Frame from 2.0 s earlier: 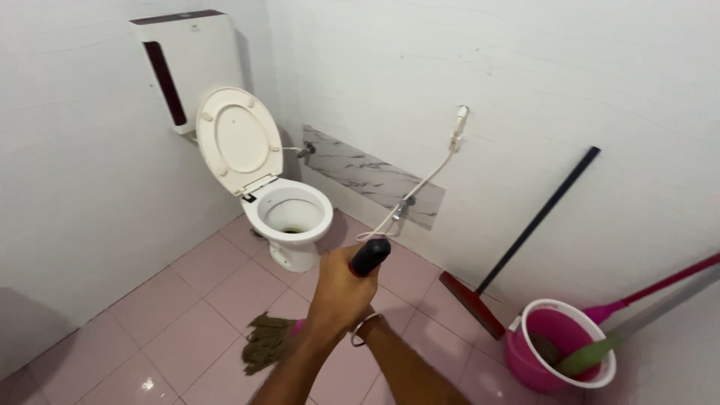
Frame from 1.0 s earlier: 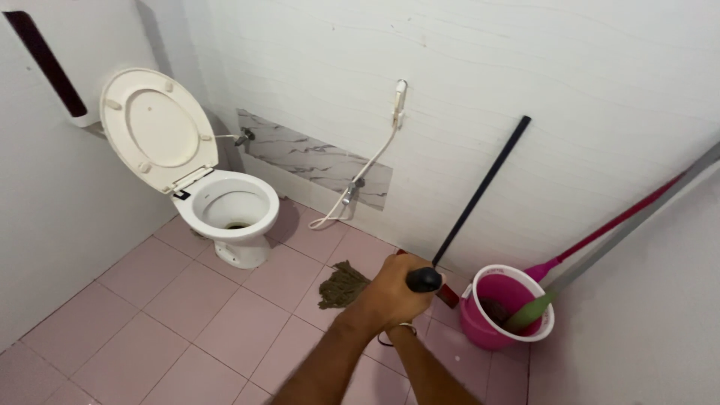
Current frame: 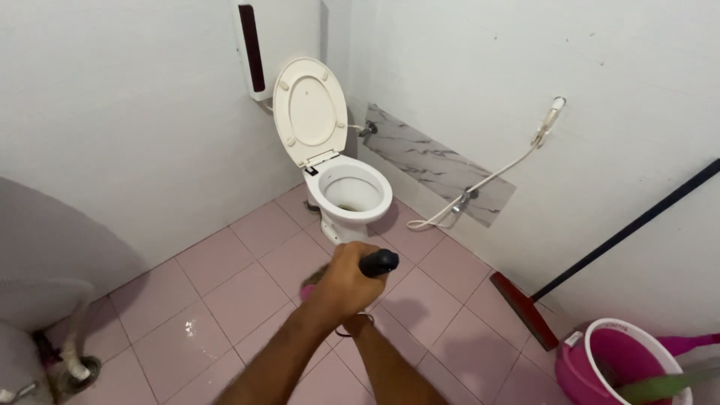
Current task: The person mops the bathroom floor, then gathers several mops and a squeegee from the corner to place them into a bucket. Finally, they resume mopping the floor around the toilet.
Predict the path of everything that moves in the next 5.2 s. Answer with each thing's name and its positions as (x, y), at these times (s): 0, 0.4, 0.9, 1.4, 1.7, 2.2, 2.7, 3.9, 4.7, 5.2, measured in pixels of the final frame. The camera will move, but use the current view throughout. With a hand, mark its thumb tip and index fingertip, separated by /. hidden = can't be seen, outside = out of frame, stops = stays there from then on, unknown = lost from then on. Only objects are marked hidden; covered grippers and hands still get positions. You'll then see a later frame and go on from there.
string mop with red handle, black grip and pink socket: (341, 279) (325, 261) (396, 273) (529, 313) (597, 341) (614, 364) (519, 353) (256, 262) (254, 237) (355, 253)
left hand: (381, 270)/(372, 279) (366, 227)/(362, 238) (462, 206)/(447, 230) (651, 260)/(618, 283) outside/(690, 326) outside/(696, 389) (603, 350)/(570, 363) (254, 234)/(246, 262) (289, 174)/(289, 192) (416, 178)/(404, 202)
right hand: (326, 278)/(324, 275) (311, 270)/(309, 266) (369, 268)/(372, 251) (499, 292)/(501, 293) (561, 315)/(557, 315) (573, 349)/(578, 355) (486, 336)/(484, 348) (271, 262)/(248, 264) (249, 249)/(252, 244) (343, 261)/(346, 258)

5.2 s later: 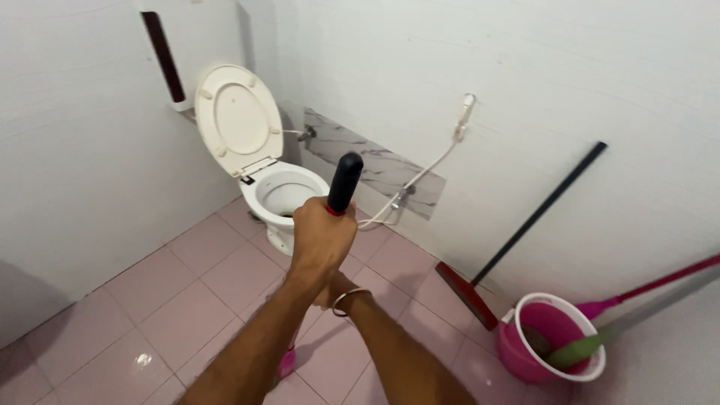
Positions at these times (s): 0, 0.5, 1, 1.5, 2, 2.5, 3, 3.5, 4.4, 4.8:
string mop with red handle, black grip and pink socket: (313, 281) (389, 282) (478, 284) (500, 276) (512, 269) (480, 281) (471, 295) (478, 332) (494, 308) (503, 277)
left hand: (353, 200)/(347, 225) (441, 204)/(425, 231) (528, 243)/(516, 259) (569, 258)/(545, 268) (555, 265)/(531, 277) (509, 274)/(499, 275) (500, 298)/(504, 294) (507, 345)/(510, 343) (497, 332)/(505, 329) (506, 300)/(513, 298)
right hand: (304, 290)/(307, 286) (371, 279)/(375, 271) (460, 280)/(459, 277) (487, 262)/(473, 264) (514, 282)/(499, 288) (530, 259)/(516, 271) (496, 274)/(512, 300) (515, 332)/(526, 344) (525, 360)/(523, 347) (530, 314)/(530, 306)

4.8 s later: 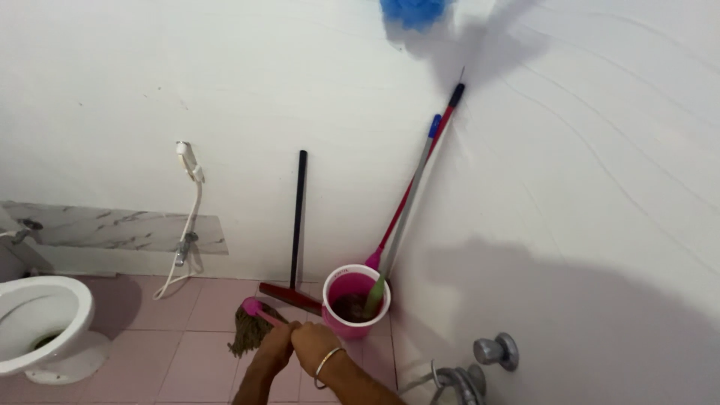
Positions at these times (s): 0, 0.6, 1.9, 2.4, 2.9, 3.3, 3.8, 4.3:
string mop with red handle, black grip and pink socket: (277, 323) (281, 286) (271, 250) (261, 265) (264, 261) (271, 256) (272, 247) (267, 255)
left hand: (294, 338)/(301, 330) (295, 301)/(301, 295) (289, 261)/(291, 253) (292, 274)/(290, 268) (305, 265)/(299, 264) (304, 267)/(301, 263) (297, 258)/(295, 258) (295, 263)/(295, 261)
right hand: (306, 350)/(305, 340) (308, 311)/(305, 303) (299, 250)/(306, 247) (313, 259)/(307, 255) (320, 253)/(324, 254) (323, 253)/(327, 255) (323, 245)/(327, 247) (327, 254)/(328, 248)

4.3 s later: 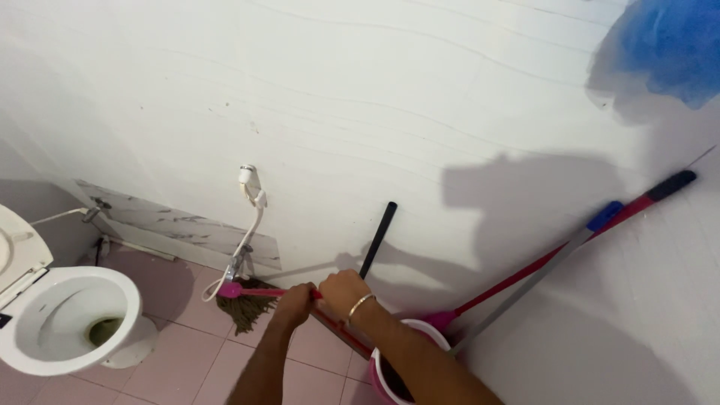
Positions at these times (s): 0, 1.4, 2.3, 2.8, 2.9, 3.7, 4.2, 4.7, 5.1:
string mop with red handle, black grip and pink socket: (274, 292) outside hidden hidden hidden (153, 134) (91, 210) (62, 251) (59, 269)
left hand: (313, 299)/(314, 296) outside unknown
right hand: (339, 315)/(342, 306) outside unknown

